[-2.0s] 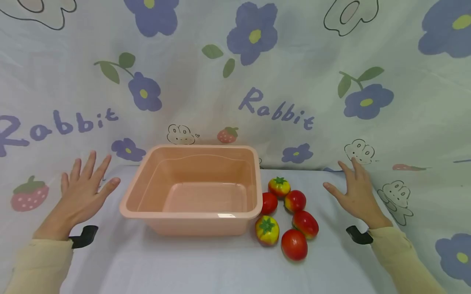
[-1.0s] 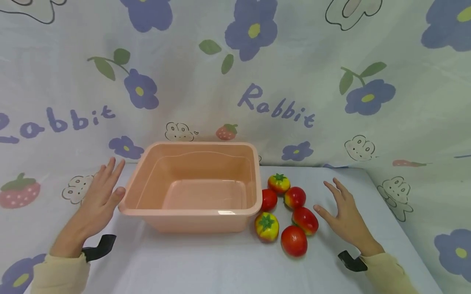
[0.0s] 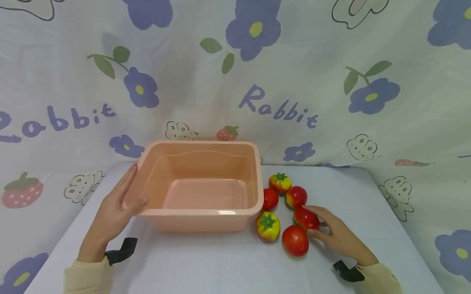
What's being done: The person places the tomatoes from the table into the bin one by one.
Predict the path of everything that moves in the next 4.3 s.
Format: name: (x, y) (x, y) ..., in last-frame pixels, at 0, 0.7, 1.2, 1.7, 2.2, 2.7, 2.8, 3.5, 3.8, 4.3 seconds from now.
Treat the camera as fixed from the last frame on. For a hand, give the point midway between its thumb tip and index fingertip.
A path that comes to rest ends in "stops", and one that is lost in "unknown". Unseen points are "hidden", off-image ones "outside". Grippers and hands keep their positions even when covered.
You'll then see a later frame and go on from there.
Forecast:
red tomato with yellow-green top: (306, 220) (310, 218) (312, 211) (307, 204) (301, 196) (292, 188) (289, 187) (276, 179) (267, 177) (254, 178)
right hand: (297, 221) (301, 220) (304, 212) (300, 204) (296, 195) (286, 187) (283, 185) (270, 179) (262, 178) (247, 179)

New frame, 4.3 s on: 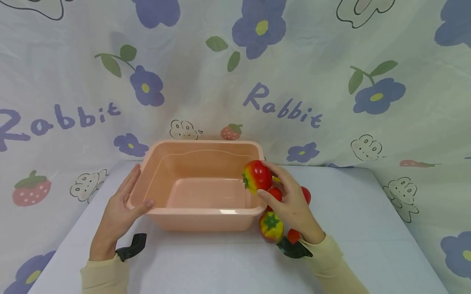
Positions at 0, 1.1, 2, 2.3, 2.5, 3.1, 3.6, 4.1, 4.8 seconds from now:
red tomato with yellow-green top: (258, 177) (233, 200) stops
right hand: (251, 178) (243, 178) (291, 176) (299, 175) (303, 175) (302, 184) (295, 192) (293, 196) (299, 189)

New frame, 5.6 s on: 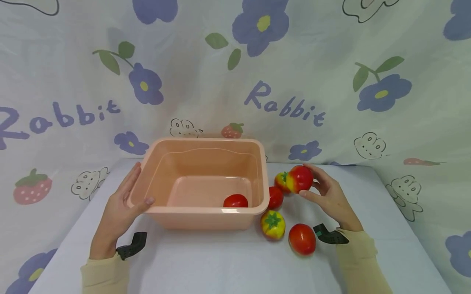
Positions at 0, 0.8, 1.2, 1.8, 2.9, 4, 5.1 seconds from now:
red tomato with yellow-green top: (300, 179) (281, 166) (271, 162) (252, 160) (243, 183) stops
right hand: (294, 177) (276, 164) (265, 160) (245, 158) (236, 163) (272, 164) (280, 172)

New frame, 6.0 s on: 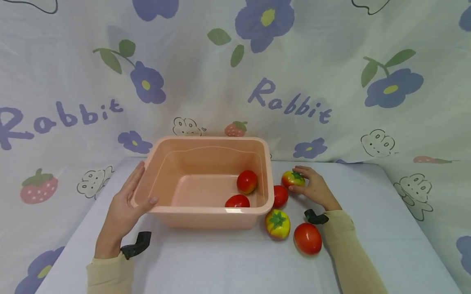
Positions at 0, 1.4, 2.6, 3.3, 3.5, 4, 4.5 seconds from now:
yellow-red tomato with green stem: (293, 180) (295, 172) (290, 164) (271, 168) (261, 172) (241, 178) (224, 183)
right hand: (284, 179) (285, 170) (282, 164) (262, 169) (252, 173) (230, 180) (213, 186)

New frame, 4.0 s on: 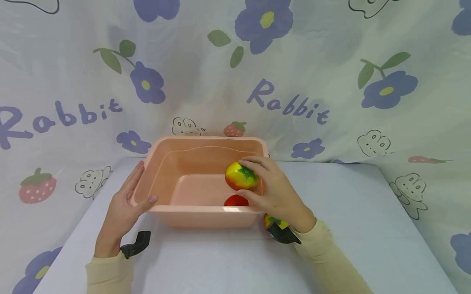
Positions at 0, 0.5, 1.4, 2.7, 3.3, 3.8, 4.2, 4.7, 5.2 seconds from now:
yellow-red tomato with green stem: (241, 176) (225, 181) (180, 206) stops
right hand: (230, 179) (213, 186) (216, 183) (280, 203) (295, 226) (296, 231) (293, 237) (292, 241) (292, 236)

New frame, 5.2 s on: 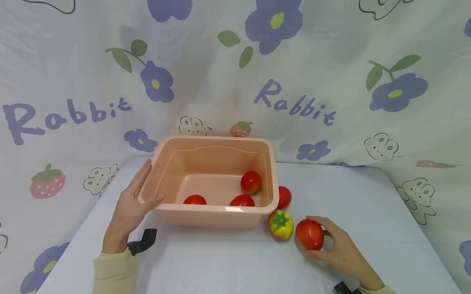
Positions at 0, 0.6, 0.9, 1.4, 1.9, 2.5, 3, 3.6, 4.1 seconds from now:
red tomato: (309, 235) (309, 226) (306, 222) (305, 214) (302, 203) (294, 193) (287, 185) (270, 173) (261, 167)
right hand: (297, 236) (299, 227) (295, 223) (294, 215) (291, 203) (285, 193) (276, 183) (259, 173) (249, 167)

